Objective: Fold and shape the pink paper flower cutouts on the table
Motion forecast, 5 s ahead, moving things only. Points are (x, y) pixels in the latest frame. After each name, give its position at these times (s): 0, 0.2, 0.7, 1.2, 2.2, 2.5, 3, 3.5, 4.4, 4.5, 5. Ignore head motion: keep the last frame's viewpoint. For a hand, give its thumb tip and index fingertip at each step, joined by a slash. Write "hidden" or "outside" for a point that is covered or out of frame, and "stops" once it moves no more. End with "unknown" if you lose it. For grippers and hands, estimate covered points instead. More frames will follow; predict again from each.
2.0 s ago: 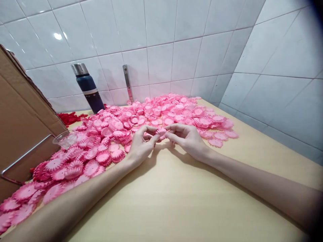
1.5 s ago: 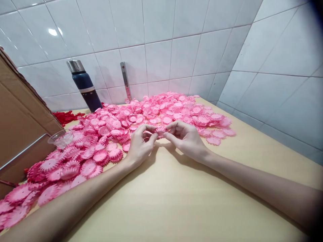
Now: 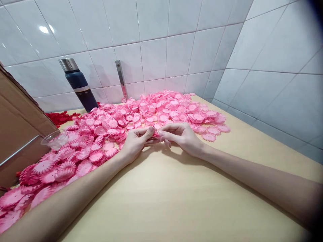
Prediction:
pink paper flower cutout: (156, 134) (156, 134) (158, 133) (155, 130) (159, 134) (159, 134) (160, 134) (153, 128) (159, 131) (156, 129) (152, 128)
left hand: (155, 129)/(160, 135) (153, 127)/(160, 136) (162, 140)/(158, 124) (160, 135)/(162, 133) (162, 138)/(162, 128) (162, 139)/(162, 128) (163, 140)/(164, 130) (155, 129)/(155, 122) (161, 136)/(163, 127) (159, 134)/(159, 125) (156, 129)/(155, 122)
right hand: (159, 133)/(159, 138) (157, 137)/(157, 138) (159, 133)/(161, 139) (163, 129)/(161, 137) (161, 133)/(164, 142) (163, 132)/(163, 140) (162, 134)/(162, 138) (163, 130)/(165, 136) (164, 135)/(170, 143) (163, 134)/(170, 142) (162, 133)/(168, 141)

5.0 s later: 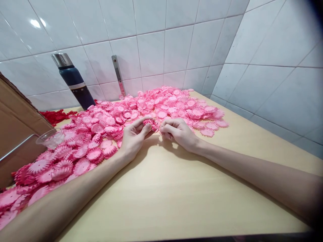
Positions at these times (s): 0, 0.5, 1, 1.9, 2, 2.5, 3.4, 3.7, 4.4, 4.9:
pink paper flower cutout: (150, 125) (155, 127) (151, 125) (152, 124) (150, 124) (146, 122) (151, 127) (151, 127) (156, 130) (157, 131)
left hand: (154, 125)/(154, 119) (159, 131)/(161, 122) (155, 127)/(155, 120) (156, 125)/(154, 120) (154, 124)/(153, 120) (149, 123)/(147, 116) (153, 128)/(154, 127) (154, 129)/(155, 128) (157, 134)/(158, 128) (159, 134)/(160, 128)
right hand: (160, 129)/(167, 137) (163, 128)/(169, 139) (155, 129)/(162, 140) (161, 125)/(166, 137) (160, 127)/(167, 138) (161, 121)/(165, 128) (161, 125)/(168, 119) (160, 124)/(169, 118) (160, 125)/(162, 127) (159, 126)/(159, 127)

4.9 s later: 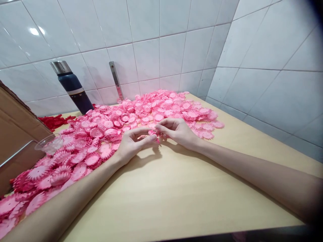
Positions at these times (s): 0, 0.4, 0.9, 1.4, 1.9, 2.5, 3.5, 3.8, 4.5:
right hand: (155, 129)/(156, 130) (157, 132)/(158, 129) (157, 132)/(157, 129) (156, 133)/(156, 131) (160, 127)/(162, 123) (160, 126)/(162, 125) (156, 133)/(154, 136) (155, 134)/(156, 139) (155, 132)/(155, 136)

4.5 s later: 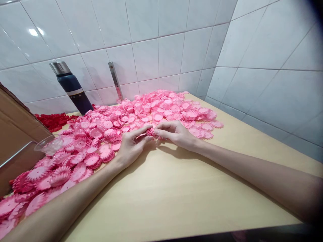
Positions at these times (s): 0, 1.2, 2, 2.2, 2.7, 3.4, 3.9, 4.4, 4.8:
pink paper flower cutout: (151, 132) (151, 132) (151, 134) (150, 132) (146, 129) (148, 131) (138, 126) (145, 132) (147, 135)
left hand: (153, 137)/(152, 126) (153, 137)/(155, 127) (154, 139)/(155, 128) (153, 137)/(153, 126) (152, 131)/(151, 124) (153, 133)/(150, 127) (142, 125)/(139, 120) (148, 132)/(147, 127) (152, 136)/(153, 132)
right hand: (154, 132)/(154, 136) (154, 133)/(155, 138) (153, 136)/(156, 138) (153, 132)/(158, 135) (155, 132)/(162, 133) (152, 133)/(163, 137) (156, 128)/(163, 127) (154, 130)/(160, 124) (155, 127)/(160, 124)

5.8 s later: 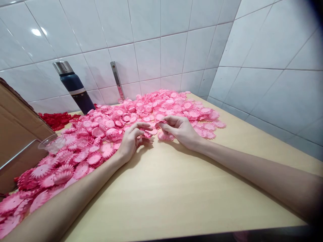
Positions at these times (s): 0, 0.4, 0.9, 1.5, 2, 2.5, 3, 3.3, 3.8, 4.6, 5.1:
pink paper flower cutout: (147, 133) (144, 138) (151, 137) (150, 135) (129, 129) (140, 132) (148, 137) (148, 137) (153, 135) (152, 130) (156, 127)
pink paper flower cutout: (164, 135) (160, 136) (161, 141) (161, 140) (162, 142) (158, 136) (161, 142) stops
left hand: (145, 132)/(150, 127) (150, 129)/(152, 134) (159, 137)/(157, 138) (157, 136)/(154, 134) (139, 123)/(137, 124) (151, 129)/(149, 129) (159, 138)/(157, 139) (158, 139)/(157, 141) (154, 134)/(153, 139) (153, 131)/(153, 133) (154, 132)/(153, 134)
right hand: (159, 127)/(158, 125) (155, 132)/(158, 126) (155, 132)/(163, 132) (159, 124)/(159, 137) (157, 132)/(159, 130) (154, 135)/(158, 129) (155, 133)/(162, 132) (155, 136)/(159, 134) (155, 137)/(154, 132) (155, 133)/(153, 126) (156, 133)/(160, 125)

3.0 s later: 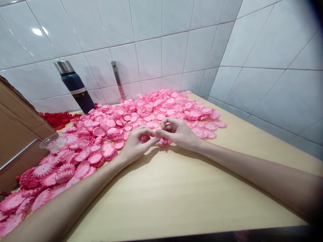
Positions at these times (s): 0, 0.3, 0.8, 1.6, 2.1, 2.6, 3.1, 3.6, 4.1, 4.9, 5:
pink paper flower cutout: (149, 136) (149, 137) (154, 134) (153, 130) (157, 127) (155, 129) (155, 133) (156, 130) stops
left hand: (160, 138)/(157, 138) (159, 138)/(158, 140) (155, 134)/(154, 138) (154, 131)/(154, 133) (155, 131)/(154, 133) (159, 134)/(156, 134) (161, 139)/(160, 135) (156, 131)/(152, 135) (154, 130)/(151, 131) stops
right hand: (156, 133)/(163, 132) (156, 136)/(160, 134) (156, 136)/(155, 132) (156, 132)/(154, 126) (157, 133)/(161, 124) (157, 130)/(159, 125) (156, 140)/(155, 129) (159, 126)/(160, 124) (156, 137)/(152, 129) (159, 134)/(155, 121) (158, 135)/(154, 126)

